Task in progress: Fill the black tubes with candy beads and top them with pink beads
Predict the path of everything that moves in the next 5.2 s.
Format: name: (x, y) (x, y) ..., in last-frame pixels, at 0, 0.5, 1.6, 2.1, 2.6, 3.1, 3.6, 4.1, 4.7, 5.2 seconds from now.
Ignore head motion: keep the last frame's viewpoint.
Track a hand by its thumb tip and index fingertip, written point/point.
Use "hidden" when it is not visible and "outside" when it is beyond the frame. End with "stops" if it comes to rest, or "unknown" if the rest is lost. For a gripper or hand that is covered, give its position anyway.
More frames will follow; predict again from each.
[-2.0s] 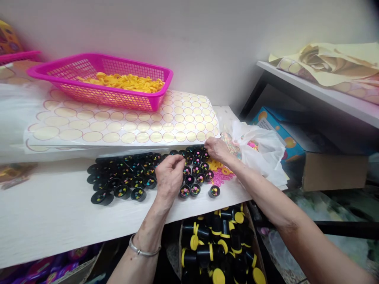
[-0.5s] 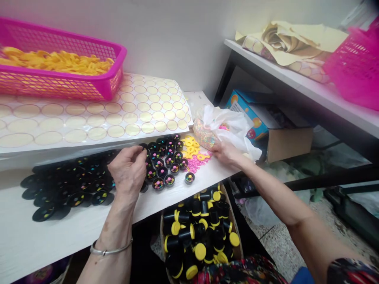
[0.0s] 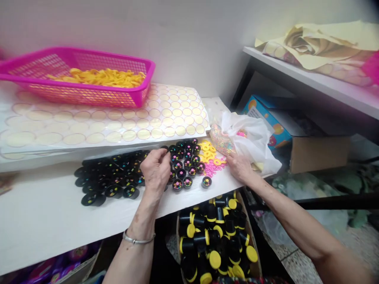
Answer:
left hand: (169, 153)/(170, 151) (165, 154)/(168, 153) (164, 154)/(168, 153) (165, 154)/(168, 153) (165, 154)/(168, 153) (165, 154)/(168, 152) (169, 153)/(171, 152) (171, 154)/(173, 154) (177, 155)/(180, 156) (182, 157)/(184, 156)
right hand: (231, 161)/(227, 163) (196, 141)/(195, 144) (189, 141)/(188, 143) (190, 142)/(188, 143) (191, 143)/(187, 144) (197, 138)/(196, 141) (227, 163)/(226, 165) (223, 165)/(222, 168) (223, 163)/(221, 165) (224, 166)/(222, 168)

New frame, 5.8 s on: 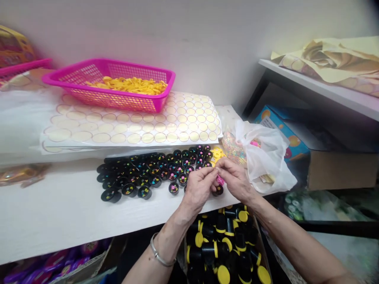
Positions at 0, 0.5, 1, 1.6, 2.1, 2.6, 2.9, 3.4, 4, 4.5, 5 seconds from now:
left hand: (219, 170)/(221, 174) (202, 162)/(202, 173) (192, 158)/(193, 160) (186, 158)/(185, 157) (186, 158)/(185, 157) (186, 158)/(186, 157) (187, 158)/(186, 157) (187, 157)/(187, 156) (190, 159)/(190, 158) (221, 186)/(228, 185) (222, 185)/(228, 186)
right hand: (219, 168)/(219, 174) (203, 162)/(201, 167) (196, 150)/(196, 155) (197, 149)/(195, 152) (198, 150)/(195, 152) (196, 150)/(194, 151) (194, 150)/(192, 152) (237, 164)/(235, 167) (240, 171)/(238, 175) (240, 169)/(239, 171) (241, 168)/(236, 163)

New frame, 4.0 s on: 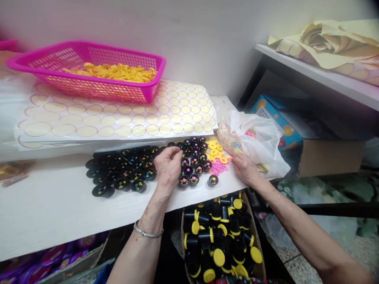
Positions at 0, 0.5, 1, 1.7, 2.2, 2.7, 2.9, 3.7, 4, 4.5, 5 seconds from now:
left hand: (183, 152)/(184, 151) (216, 177)/(222, 176) (216, 176)/(222, 177) (196, 162)/(200, 162) (188, 162)/(192, 163) (189, 162)/(194, 164) (181, 158)/(186, 159) (169, 152)/(173, 153) (169, 152)/(173, 153) (171, 152)/(175, 154) (173, 151)/(176, 153)
right hand: (235, 162)/(233, 166) (235, 160)/(233, 162) (235, 159)/(231, 154) (238, 160)/(230, 151) (237, 161)/(231, 159) (234, 165)/(232, 169) (234, 163)/(232, 167) (200, 148)/(200, 152) (188, 148)/(187, 150) (187, 150)/(188, 152) (221, 147)/(220, 150)

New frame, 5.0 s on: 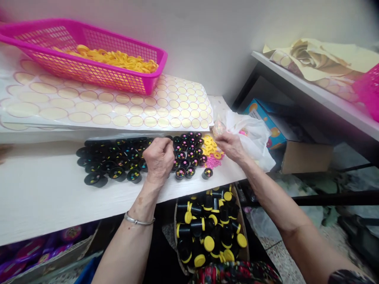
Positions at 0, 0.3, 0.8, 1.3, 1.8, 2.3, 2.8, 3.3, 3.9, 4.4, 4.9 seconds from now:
left hand: (172, 142)/(175, 144) (173, 143)/(176, 144) (182, 148)/(186, 149) (196, 151)/(199, 158) (177, 142)/(179, 143) (158, 138)/(157, 137) (162, 138)/(160, 138) (164, 139)/(162, 137) (162, 140)/(161, 137) (165, 140)/(164, 138) (204, 153)/(206, 154)
right hand: (217, 143)/(215, 145) (222, 164)/(221, 165) (221, 163)/(221, 167) (198, 153)/(192, 156) (178, 143)/(177, 149) (179, 139)/(179, 142) (180, 140)/(177, 142) (214, 153)/(215, 156) (218, 164)/(217, 166) (220, 162)/(218, 165) (204, 151)/(206, 156)

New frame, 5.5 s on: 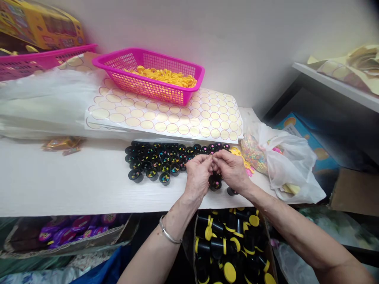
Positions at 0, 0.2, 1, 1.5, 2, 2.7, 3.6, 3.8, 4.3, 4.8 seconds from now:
left hand: (217, 156)/(213, 162) (213, 155)/(210, 159) (191, 146)/(190, 147) (186, 147)/(185, 147) (188, 148)/(186, 147) (192, 148)/(189, 146) (194, 147)/(190, 146) (190, 146)/(187, 146) (184, 144)/(182, 144) (183, 144)/(182, 144)
right hand: (213, 158)/(211, 163) (209, 156)/(209, 158) (201, 146)/(199, 150) (199, 146)/(197, 148) (199, 145)/(197, 147) (245, 182)/(246, 182) (246, 182)/(248, 188) (246, 185)/(246, 188) (220, 155)/(220, 159) (198, 154)/(197, 155)

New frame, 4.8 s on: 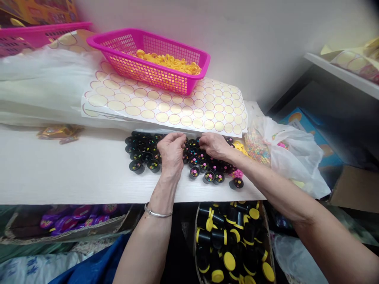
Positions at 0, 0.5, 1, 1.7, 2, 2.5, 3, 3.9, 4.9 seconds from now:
small bunch of pink beads: hidden hidden hidden hidden hidden (237, 170) (239, 169) (222, 154) (196, 149)
left hand: (186, 135)/(185, 135) (188, 135)/(185, 136) (192, 136)/(189, 136) (196, 137)/(193, 137) (204, 139)/(201, 139) (222, 151)/(221, 150) (222, 149)/(219, 150) (211, 140)/(222, 145) (197, 149)/(196, 147)
right hand: (201, 147)/(200, 148) (203, 146)/(201, 148) (251, 173)/(250, 175) (245, 173)/(243, 177) (248, 171)/(245, 174) (243, 169)/(240, 173) (244, 170)/(242, 171) (228, 156)/(223, 157) (197, 151)/(196, 155)

